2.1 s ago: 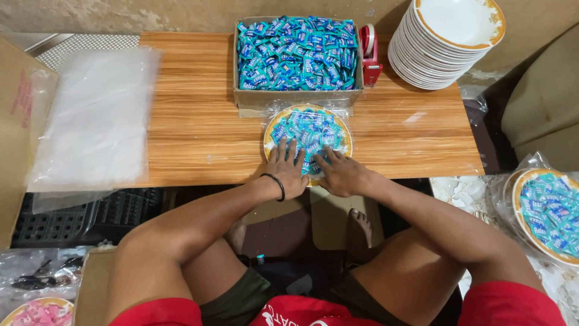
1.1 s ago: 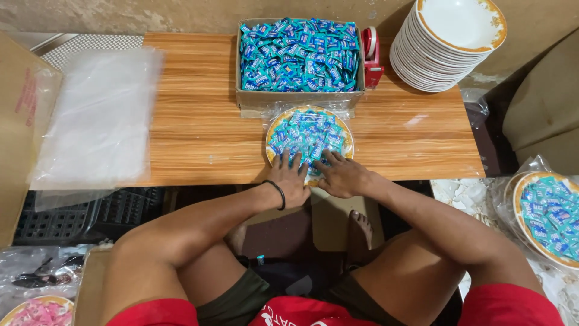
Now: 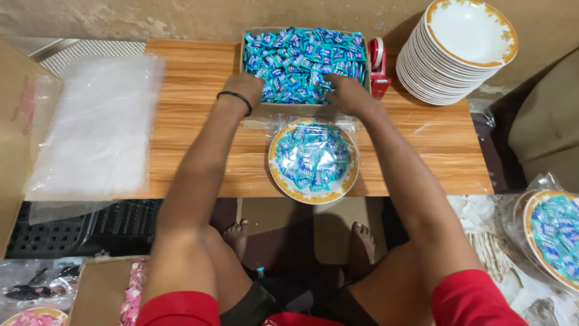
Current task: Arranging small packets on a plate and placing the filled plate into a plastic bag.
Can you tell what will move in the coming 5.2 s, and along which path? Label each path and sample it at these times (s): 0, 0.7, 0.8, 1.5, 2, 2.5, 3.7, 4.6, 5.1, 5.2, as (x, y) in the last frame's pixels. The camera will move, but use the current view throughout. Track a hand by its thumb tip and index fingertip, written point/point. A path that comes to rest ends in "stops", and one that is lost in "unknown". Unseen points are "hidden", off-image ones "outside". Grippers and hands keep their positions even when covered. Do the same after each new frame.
teal and blue candy packet: hidden hidden hidden (264, 82) (295, 153) (291, 167) hidden hidden hidden hidden
teal and blue candy packet: hidden hidden (320, 88) (347, 83) (332, 156) (340, 173) (329, 183) hidden hidden hidden
left hand: (255, 91)/(256, 91) (257, 98)/(262, 91) (258, 99)/(262, 95) (269, 88)/(270, 83) (295, 164)/(302, 158) (287, 170)/(295, 167) (288, 183)/(290, 185) (294, 184)/(305, 161) (291, 188)/(294, 173) (295, 192)/(296, 183)
right hand: (329, 96)/(323, 80) (316, 96)/(315, 87) (316, 95)/(317, 87) (344, 89)/(343, 83) (338, 165)/(330, 162) (340, 182)/(335, 181) (334, 186)/(326, 182) (333, 199)/(314, 174) (327, 193)/(329, 182) (329, 199)/(331, 195)

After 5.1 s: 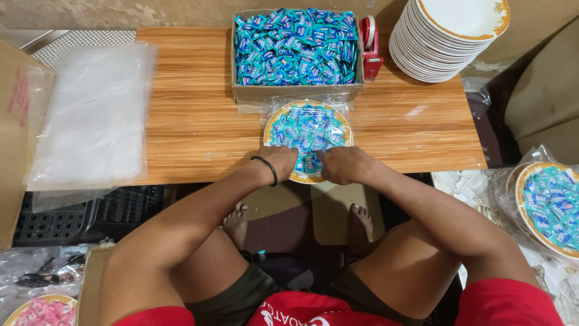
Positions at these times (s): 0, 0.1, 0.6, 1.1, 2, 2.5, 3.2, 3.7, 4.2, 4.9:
teal and blue candy packet: hidden hidden hidden hidden hidden hidden (266, 63) (259, 54) (263, 47) (276, 77)
left hand: (286, 165)/(289, 151) (290, 169)/(291, 160) (300, 181)/(295, 166) (309, 182)/(304, 157) (269, 90)/(272, 86) (262, 69)/(260, 60) (267, 70)/(270, 66) (263, 57)/(263, 56) (268, 48)/(265, 48) (280, 67)/(280, 66)
right hand: (322, 169)/(324, 159) (324, 174)/(326, 171) (325, 176)/(313, 157) (325, 176)/(313, 158) (339, 71)/(333, 67) (325, 72)/(326, 64) (327, 72)/(323, 70) (323, 68)/(318, 72) (323, 80)/(321, 79) (331, 60)/(329, 63)

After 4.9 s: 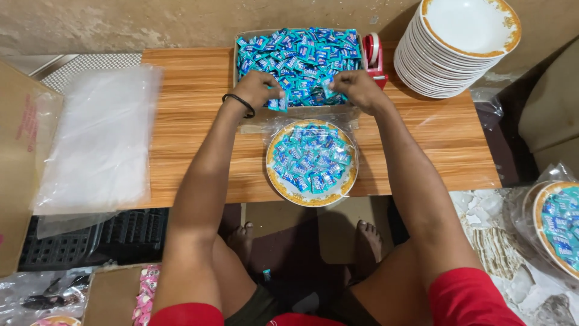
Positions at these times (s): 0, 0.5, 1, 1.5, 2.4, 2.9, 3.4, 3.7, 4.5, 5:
teal and blue candy packet: (278, 103) (293, 163) (303, 173) hidden hidden hidden hidden hidden hidden hidden
teal and blue candy packet: (328, 89) (322, 159) (324, 167) (317, 167) hidden hidden hidden hidden hidden hidden
left hand: (282, 94)/(281, 92) (297, 173)/(296, 170) (295, 181)/(302, 176) (290, 201)/(291, 197) (289, 179)/(293, 164) (281, 174)/(291, 161) (282, 153)/(283, 149) (261, 99)/(261, 86) (269, 94)/(268, 82) (261, 94)/(270, 87)
right hand: (333, 86)/(331, 88) (330, 167)/(330, 163) (327, 171)/(326, 170) (317, 164)/(320, 170) (327, 191)/(322, 188) (331, 177)/(331, 176) (334, 137)/(341, 143) (347, 87)/(340, 81) (340, 97)/(330, 85) (340, 91)/(335, 90)

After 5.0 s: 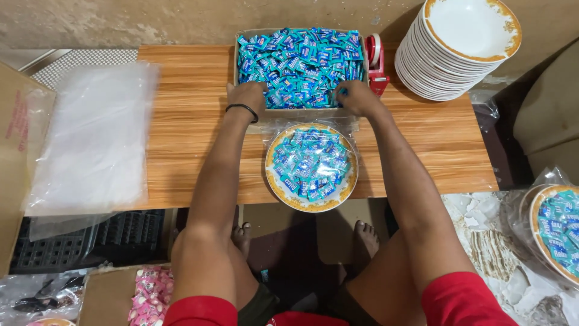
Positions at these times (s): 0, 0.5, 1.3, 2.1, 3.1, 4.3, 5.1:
teal and blue candy packet: (342, 93) (343, 98) (336, 154) (337, 169) (323, 197) hidden hidden
teal and blue candy packet: hidden hidden hidden (279, 142) (273, 168) (291, 197) hidden
left hand: (258, 98)/(268, 91) (255, 99)/(263, 96) (248, 107)/(255, 102) (276, 146)/(282, 141) (274, 170)/(277, 169) (289, 193)/(296, 193) (291, 192)/(299, 171)
right hand: (339, 97)/(334, 95) (350, 89)/(350, 92) (332, 159)/(331, 159) (336, 175)/(336, 176) (331, 202)/(324, 199) (332, 193)/(322, 177) (338, 211)/(326, 191)

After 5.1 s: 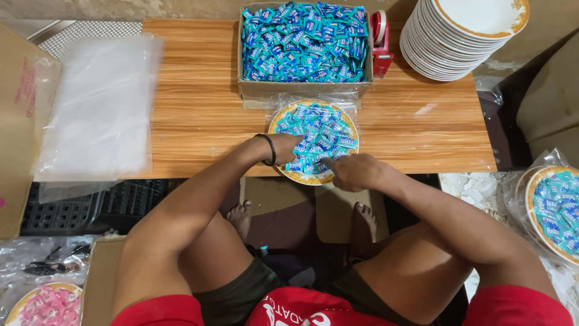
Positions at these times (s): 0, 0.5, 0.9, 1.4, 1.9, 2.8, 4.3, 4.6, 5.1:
left hand: (293, 158)/(301, 140) (298, 155)/(306, 135) (293, 151)/(311, 133) (290, 147)/(303, 135) (281, 147)/(286, 134) (280, 145)/(286, 136) (272, 73)/(273, 71) (272, 75)/(272, 76) (267, 78)/(271, 74)
right hand: (338, 177)/(327, 159) (339, 170)/(329, 144) (340, 169)/(330, 143) (331, 173)/(320, 154) (330, 161)/(323, 146) (330, 170)/(310, 155) (329, 76)/(329, 70) (338, 65)/(335, 57) (346, 56)/(343, 43)

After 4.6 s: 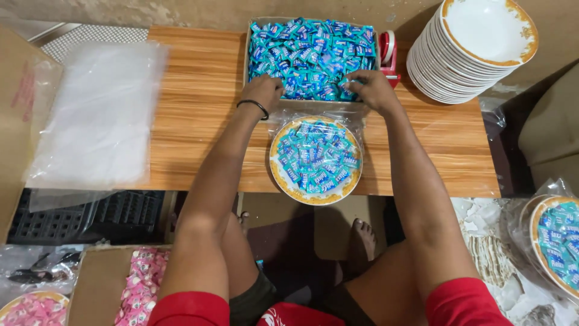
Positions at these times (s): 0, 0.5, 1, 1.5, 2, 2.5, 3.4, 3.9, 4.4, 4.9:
teal and blue candy packet: (348, 85) (353, 82) (337, 134) (332, 159) (333, 165) (338, 164) hidden hidden hidden hidden
teal and blue candy packet: hidden hidden hidden hidden (271, 89) (279, 104) (289, 166) hidden hidden hidden
left hand: (281, 92)/(281, 92) (275, 95)/(280, 91) (260, 100)/(269, 96) (268, 103)/(275, 95) (265, 91)/(271, 93) (268, 102)/(277, 99) (280, 169)/(294, 167) (284, 162)/(299, 156) (282, 171)/(288, 166) (282, 150)/(277, 144)
right hand: (349, 86)/(347, 78) (358, 78)/(356, 65) (340, 137)/(335, 126) (337, 167)/(332, 160) (338, 172)/(338, 165) (345, 172)/(339, 164) (349, 176)/(343, 170) (335, 187)/(325, 175) (337, 187)/(325, 171) (346, 176)/(340, 164)

